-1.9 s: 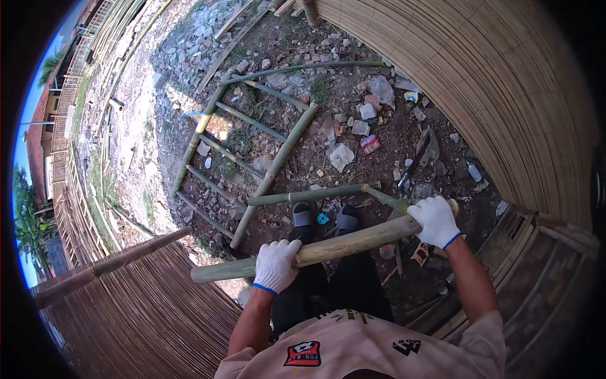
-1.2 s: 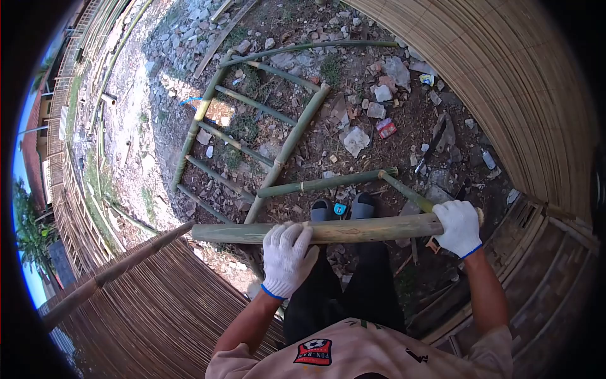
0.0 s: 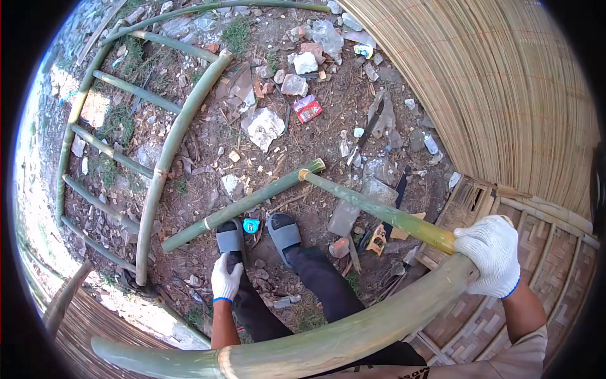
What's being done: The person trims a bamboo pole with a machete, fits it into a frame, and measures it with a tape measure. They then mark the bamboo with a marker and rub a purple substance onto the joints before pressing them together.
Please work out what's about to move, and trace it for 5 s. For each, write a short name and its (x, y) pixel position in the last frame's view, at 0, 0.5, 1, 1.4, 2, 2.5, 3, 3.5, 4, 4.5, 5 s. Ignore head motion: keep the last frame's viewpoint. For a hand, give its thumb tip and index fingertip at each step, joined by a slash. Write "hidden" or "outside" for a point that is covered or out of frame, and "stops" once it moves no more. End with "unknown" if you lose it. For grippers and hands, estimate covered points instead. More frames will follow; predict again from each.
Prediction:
U-shaped green bamboo frame (two poles joined by a crossbar): (369, 206) (441, 243) (374, 316) (356, 309) (321, 228) (312, 261) (402, 233) (367, 260) (345, 237) (326, 157) (320, 163)
left hand: (238, 265)/(227, 253) outside outside outside outside outside/(206, 378) outside/(215, 374) outside outside (329, 302)/(325, 294) (317, 267)/(312, 257)
right hand: (459, 278)/(458, 247) (452, 280)/(458, 272) (438, 270)/(434, 266) (430, 266)/(431, 261) (488, 242)/(504, 232) (533, 177)/(529, 125) (545, 196)/(551, 149) (408, 275)/(422, 252) (359, 254)/(366, 251) (336, 169)/(344, 158) (327, 167)/(330, 154)

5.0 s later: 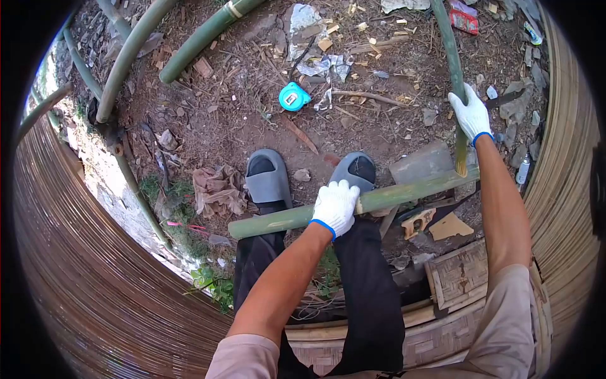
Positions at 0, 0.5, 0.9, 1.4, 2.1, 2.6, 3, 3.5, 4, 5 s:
U-shaped green bamboo frame (two poles joined by a crossbar): (455, 81) (454, 61) (454, 47) (447, 42) (557, 187) hidden hidden hidden hidden hidden
left hand: (350, 215)/(352, 195) (222, 49)/(204, 38) (197, 7)/(181, 5) (292, 195)/(290, 166) (366, 347)/(399, 301) outside outside outside unknown
right hand: (452, 93)/(460, 85) (449, 91)/(461, 90) (449, 75)/(463, 74) (435, 58)/(442, 65) (510, 286)/(521, 248) outside unknown

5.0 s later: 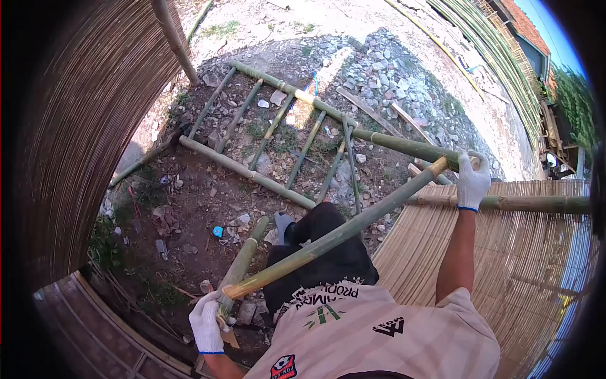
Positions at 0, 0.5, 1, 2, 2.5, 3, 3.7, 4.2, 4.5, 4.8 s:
U-shaped green bamboo frame (two poles joined by a crossbar): (346, 231) (370, 227) (414, 157) (409, 144) (397, 148) (396, 152) (409, 156) (418, 149) (411, 145) (410, 144)
left hand: (211, 301)/(217, 295) (235, 302)/(241, 296) (341, 262)/(339, 256) (368, 241)/(364, 240) (360, 245)/(356, 244) (373, 241)/(364, 243) (347, 222)/(353, 230) (342, 214)/(342, 223) (334, 210)/(335, 220) (334, 211)/(334, 221)
right hand: (463, 152)/(467, 155) (484, 144)/(486, 146) (450, 90)/(453, 90) (424, 77)/(427, 76) (417, 73)/(421, 72) (414, 71)/(418, 70) (404, 89)/(404, 91) (381, 110)/(376, 101) (375, 109)/(371, 102) (374, 107)/(369, 99)

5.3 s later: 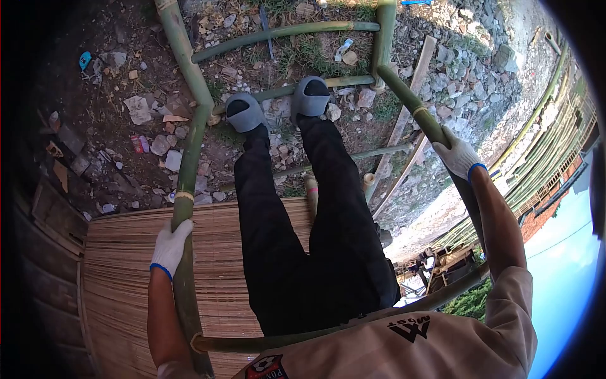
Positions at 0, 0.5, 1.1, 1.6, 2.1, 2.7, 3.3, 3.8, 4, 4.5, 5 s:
U-shaped green bamboo frame (two poles joined by a crossbar): (365, 320) (342, 325) (344, 323) (359, 320) (359, 319) (356, 316) (350, 314) (350, 312) (348, 311) (359, 301) (363, 303)
left hand: (189, 222)/(185, 224) (186, 216)/(182, 221) (191, 215)/(187, 215) (193, 216)/(189, 218) (191, 215)/(187, 217) (186, 209)/(182, 214) (184, 207)/(180, 214) (187, 211)/(185, 216) (188, 209)/(185, 214) (191, 209)/(186, 212) (197, 207)/(190, 205)
right hand: (435, 145)/(444, 125) (435, 144)/(442, 126) (437, 144)/(444, 125) (436, 147)/(444, 127) (435, 146)/(444, 128) (433, 144)/(441, 127) (435, 146)/(439, 131) (436, 144)/(438, 127) (436, 145)/(440, 128) (461, 202)/(477, 178) (525, 276)/(527, 242)

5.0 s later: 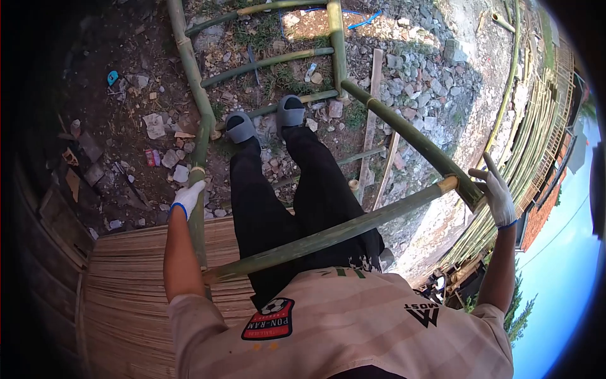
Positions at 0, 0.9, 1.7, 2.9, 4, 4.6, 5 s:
U-shaped green bamboo frame (two poles joined by a crossbar): (341, 232) (313, 231) (308, 228) (304, 229) (341, 234) (340, 229) (335, 226)
left hand: (203, 184)/(197, 190) (193, 293)/(160, 279) (186, 283)/(155, 279) (184, 284)/(155, 280) (178, 282)/(150, 280) (166, 275)/(140, 279) (160, 267)/(132, 270)
right hand: (490, 173)/(483, 155) (482, 157)/(476, 158) (482, 155)/(474, 162) (483, 150)/(475, 158) (486, 157)/(475, 158) stops

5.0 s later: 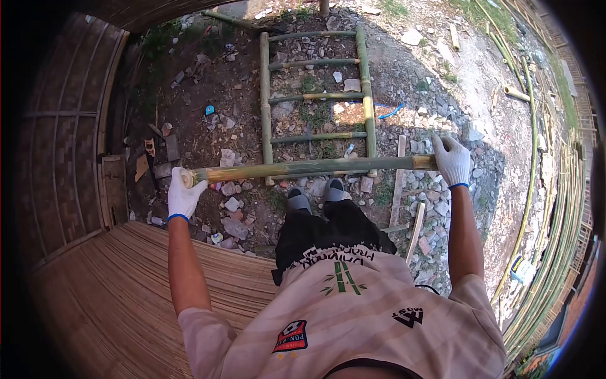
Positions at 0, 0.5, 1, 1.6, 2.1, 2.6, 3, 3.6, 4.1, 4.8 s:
U-shaped green bamboo frame (two poles joined by a crossbar): (319, 166) (319, 172) (319, 180) (319, 179) (319, 177) (311, 162) (313, 164) (311, 172) (328, 162) (301, 172)
left hand: (204, 182)/(186, 173) (204, 193)/(187, 184) (204, 201)/(187, 192) (206, 202)/(188, 192) (207, 201)/(188, 191) (205, 182)/(187, 172) (207, 184)/(189, 174) (207, 191)/(187, 182) unknown
right hand: (434, 136)/(438, 142) (433, 146)/(444, 158) (435, 158)/(442, 171) (437, 161)/(441, 170) (438, 162)/(445, 172) (440, 136)/(447, 145) (438, 141)/(447, 146) (439, 147)/(448, 151) (438, 147)/(447, 152) (431, 137)/(446, 144)

